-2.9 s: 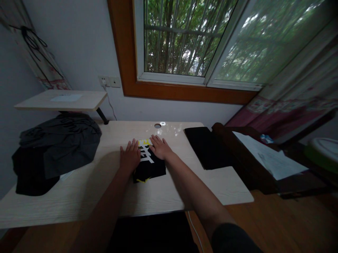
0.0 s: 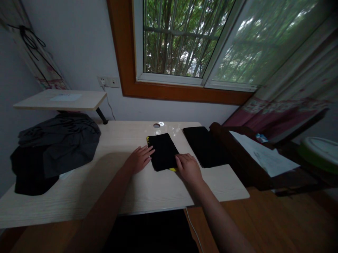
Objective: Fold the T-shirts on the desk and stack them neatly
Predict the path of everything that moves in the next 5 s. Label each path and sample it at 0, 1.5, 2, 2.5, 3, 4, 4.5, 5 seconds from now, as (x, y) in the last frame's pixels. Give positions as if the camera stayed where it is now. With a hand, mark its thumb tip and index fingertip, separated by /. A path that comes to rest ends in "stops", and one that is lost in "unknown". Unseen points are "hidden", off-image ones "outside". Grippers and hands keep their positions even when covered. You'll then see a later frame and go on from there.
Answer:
black T-shirt with white and yellow print: (163, 152) (164, 152) (163, 152) (157, 155) (154, 156) (157, 153) (158, 155) (155, 156)
left hand: (150, 159)/(156, 150) (157, 171)/(163, 159) (155, 164)/(160, 159) (146, 157)/(150, 151) (143, 157)/(148, 152) (141, 151)/(140, 137) (151, 160)/(151, 144) (144, 153)/(150, 147)
right hand: (176, 158)/(173, 157) (179, 153)/(174, 144) (179, 154)/(173, 145) (172, 164)/(168, 149) (161, 171)/(157, 156) (167, 137)/(164, 136) (162, 146)/(170, 134) (154, 150)/(150, 139)

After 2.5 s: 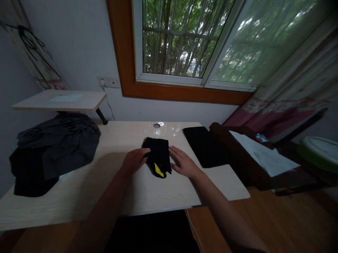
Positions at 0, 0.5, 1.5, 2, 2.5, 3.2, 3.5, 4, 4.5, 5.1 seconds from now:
black T-shirt with white and yellow print: (157, 155) (155, 157) (158, 153) (158, 155) (155, 157) (157, 159) (157, 163) (157, 164) stops
left hand: (146, 157)/(151, 151) (144, 158)/(149, 153) (141, 151)/(140, 138) (151, 161)/(152, 145) (144, 154)/(150, 148) (146, 154)/(148, 145) (145, 153)/(147, 143) (143, 152)/(146, 147) (145, 154)/(148, 150) (146, 154)/(149, 150)
right hand: (173, 164)/(168, 149) (162, 172)/(157, 157) (167, 137)/(164, 136) (162, 146)/(170, 134) (154, 150)/(150, 139) (161, 156)/(166, 147) (160, 163)/(165, 151) (164, 158)/(166, 149) (165, 161)/(168, 150) (168, 171)/(166, 156)

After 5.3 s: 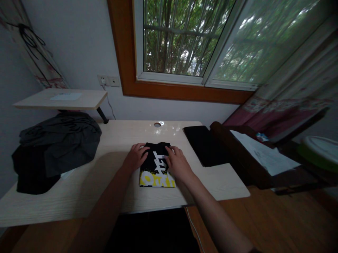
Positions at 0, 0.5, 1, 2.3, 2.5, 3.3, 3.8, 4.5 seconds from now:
black T-shirt with white and yellow print: (157, 164) (157, 165) (157, 164) (149, 162) (165, 156) (208, 141) stops
left hand: (147, 153)/(150, 148) (146, 152)/(149, 146) (146, 150)/(143, 139) (142, 150)/(137, 134) (143, 149)/(139, 135) (141, 148)/(142, 138) (141, 148)/(143, 140) (142, 148)/(143, 141)
right hand: (166, 157)/(165, 147) (164, 156)/(166, 146) (165, 157)/(167, 147) (156, 160)/(155, 152) (170, 149)/(169, 143) (213, 136)/(213, 133) (216, 143)/(218, 136) (214, 141)/(217, 136)

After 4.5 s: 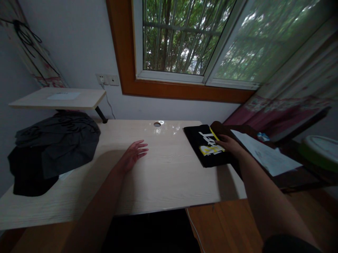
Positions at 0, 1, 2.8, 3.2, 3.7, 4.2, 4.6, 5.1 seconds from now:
gray T-shirt with black lettering: (64, 139) (64, 139) (64, 139) (61, 140) (71, 140) (150, 154) (156, 161) (158, 159)
left hand: (142, 149)/(143, 141) (142, 150)/(144, 141) (84, 142)/(63, 139) (87, 137)/(76, 130) (105, 143)/(100, 145) (145, 176)/(144, 176) (137, 151)/(139, 144) (136, 157)/(139, 150)
right hand: (215, 141)/(218, 136) (193, 136)/(195, 130) (181, 164)/(180, 155) (181, 164)/(181, 155) (181, 164)/(181, 155) (182, 163)/(183, 151) (182, 169)/(178, 160) (187, 164)/(186, 160)

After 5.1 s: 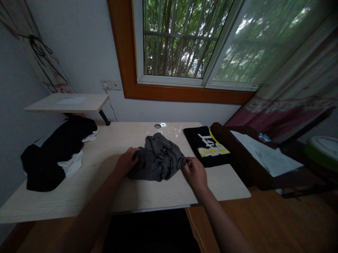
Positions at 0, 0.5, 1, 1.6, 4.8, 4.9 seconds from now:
gray T-shirt with black lettering: (157, 158) (148, 156) (148, 156) (147, 157) (142, 144) (141, 145)
left hand: (137, 156)/(140, 150) (124, 150)/(128, 146) (133, 160)/(137, 158) (133, 155)/(131, 160) (100, 121)/(98, 115) (103, 119)/(102, 113)
right hand: (186, 163)/(185, 160) (178, 169)/(174, 169) (168, 144)/(166, 143) (162, 137)/(162, 138) (197, 126)/(198, 122) (195, 118)/(191, 115)

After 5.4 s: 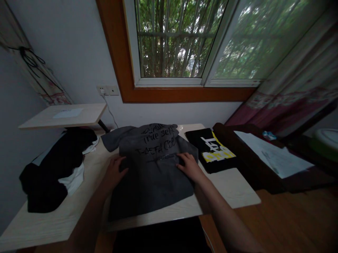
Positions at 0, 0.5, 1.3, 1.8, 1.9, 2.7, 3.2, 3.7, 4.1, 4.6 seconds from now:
gray T-shirt with black lettering: (151, 167) (147, 175) (146, 179) (144, 183) (140, 184) (146, 185) (146, 184) (150, 182) (148, 179) (149, 179)
left hand: (126, 167)/(126, 158) (113, 180)/(120, 169) (113, 166)/(113, 158) (98, 188)/(104, 177) (95, 192)/(99, 185) (126, 151)/(128, 148) (123, 156)/(124, 151) (124, 155)/(122, 149) (122, 149)/(118, 144) (119, 151)/(120, 148)
right hand: (178, 164)/(176, 155) (176, 176)/(176, 177) (179, 167)/(176, 160) (193, 171)/(192, 173) (193, 169)/(193, 167) (153, 161)/(161, 139) (166, 149)/(165, 140) (195, 135)/(192, 127) (177, 133)/(174, 122) (178, 154)/(178, 150)

